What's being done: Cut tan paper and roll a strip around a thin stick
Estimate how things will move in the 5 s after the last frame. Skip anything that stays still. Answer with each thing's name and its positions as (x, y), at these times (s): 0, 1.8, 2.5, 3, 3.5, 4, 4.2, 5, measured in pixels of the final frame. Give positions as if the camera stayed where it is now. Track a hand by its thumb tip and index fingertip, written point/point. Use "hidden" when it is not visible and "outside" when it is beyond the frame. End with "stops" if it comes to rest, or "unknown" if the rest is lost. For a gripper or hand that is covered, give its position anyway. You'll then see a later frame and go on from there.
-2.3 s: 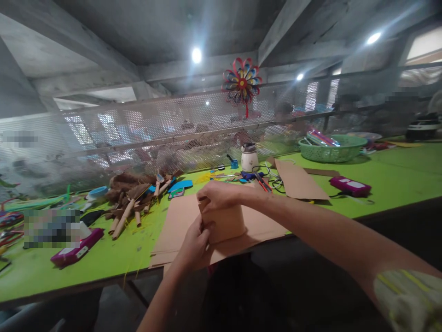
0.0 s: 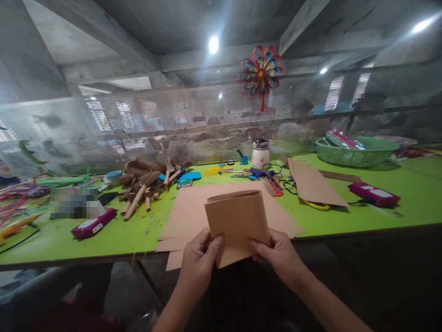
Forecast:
folded tan paper sheet: (237, 227) (247, 249) (251, 252) (246, 241) (246, 245) (246, 251) (246, 249) (251, 253)
left hand: (223, 238)/(226, 235) (233, 256)/(236, 245) (233, 260)/(237, 253) (233, 248)/(236, 245) (236, 262)/(236, 247) (230, 266)/(233, 255) (226, 263)/(228, 250) (235, 264)/(235, 237)
right hand: (248, 241)/(254, 249) (274, 216)/(273, 231) (277, 205)/(272, 221) (270, 234)/(270, 251) (265, 241)/(258, 240) (281, 215)/(270, 217) (293, 214)/(283, 223) (251, 218)/(249, 221)

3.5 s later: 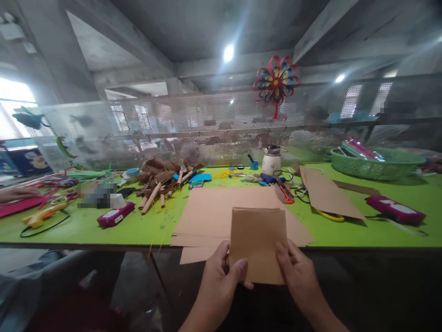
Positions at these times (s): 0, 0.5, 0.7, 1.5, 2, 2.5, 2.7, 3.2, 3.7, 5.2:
folded tan paper sheet: (258, 245) (260, 249) (261, 246) (265, 252) (263, 243) (269, 249) (265, 249) (250, 238) (264, 248) (271, 255)
left hand: (249, 259)/(248, 246) (243, 262)/(245, 253) (240, 258)/(241, 248) (249, 260)/(248, 235) (242, 256)/(251, 258) (241, 250)/(250, 266) (233, 246)/(242, 251) (219, 244)/(228, 247) (227, 252)/(233, 269) (236, 259)/(247, 250)
right hand: (277, 243)/(270, 242) (296, 217)/(285, 219) (309, 217)/(298, 224) (265, 219)/(262, 221) (271, 219)/(268, 221) (262, 208)/(268, 215) (263, 214)/(258, 219) (291, 273)/(266, 229) (298, 232)/(285, 238) (292, 232)/(281, 238)

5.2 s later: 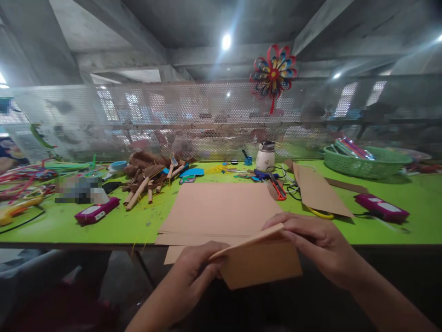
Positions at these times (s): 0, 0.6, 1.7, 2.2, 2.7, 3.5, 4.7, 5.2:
folded tan paper sheet: (259, 259) (251, 263) (235, 246) (241, 250) (247, 249) (252, 234) (245, 208) (243, 208)
left hand: (221, 263)/(234, 253) (220, 246)/(226, 235) (213, 241)/(217, 209) (221, 251)/(222, 247) (228, 265)/(224, 262) (230, 240)/(231, 247) (225, 216)/(216, 227) (222, 217)/(214, 228)
right hand: (282, 235)/(270, 242) (275, 231)/(263, 232) (258, 231)/(260, 232) (263, 229)/(240, 211) (269, 238)/(263, 201) (289, 234)/(280, 226) (263, 186)/(261, 177) (254, 204)/(252, 209)

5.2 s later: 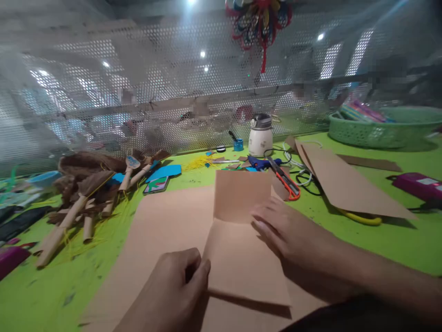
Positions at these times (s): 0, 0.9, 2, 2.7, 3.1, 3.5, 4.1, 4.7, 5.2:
folded tan paper sheet: (244, 238) (245, 240) (244, 230) (244, 239) (247, 240) (246, 241) (247, 247) (247, 253) (247, 253)
right hand: (261, 228)/(259, 235) (248, 224)/(261, 236) (248, 228)/(257, 234) (251, 230)/(253, 229) (247, 229)/(250, 226) (247, 230)/(249, 224) (273, 308)/(266, 304) outside/(261, 311) outside/(252, 311)

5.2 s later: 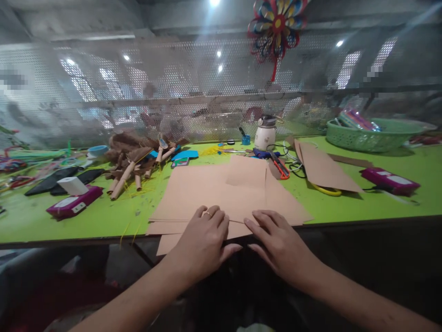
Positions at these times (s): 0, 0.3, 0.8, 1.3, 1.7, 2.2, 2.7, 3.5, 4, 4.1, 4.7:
folded tan paper sheet: (244, 194) (246, 192) (245, 191) (244, 191) (245, 190) (245, 201) (250, 206) (242, 190) stops
left hand: (240, 246)/(230, 228) (247, 250)/(239, 226) (245, 253)/(241, 220) (240, 250)/(230, 221) (227, 228)/(220, 235) (215, 211)/(230, 198) (221, 212)/(223, 219) (222, 195)/(219, 202) (225, 193)/(221, 198) stops
right hand: (255, 243)/(244, 222) (255, 241)/(244, 222) (271, 241)/(258, 221) (276, 245)/(260, 223) (253, 227)/(251, 228) (262, 211)/(249, 211) (273, 221)/(264, 217) (258, 194)/(259, 194) (261, 196)/(259, 190) (260, 197)/(257, 195) (257, 195)/(258, 201)

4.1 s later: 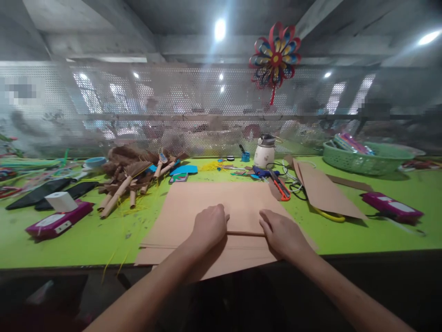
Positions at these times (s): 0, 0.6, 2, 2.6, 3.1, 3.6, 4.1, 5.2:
left hand: (226, 216)/(221, 219) (226, 215)/(221, 218) (263, 264)/(254, 234) (269, 277)/(254, 234) (265, 271)/(257, 238) (265, 274)/(247, 245) (259, 265)/(239, 250) (253, 264)/(233, 249)
right hand: (263, 220)/(260, 217) (260, 218)/(261, 225) (262, 220)/(264, 228) (263, 219)/(261, 222) (256, 244)/(252, 244) (266, 240)/(258, 237) (267, 243)/(257, 236) (278, 247)/(267, 234)

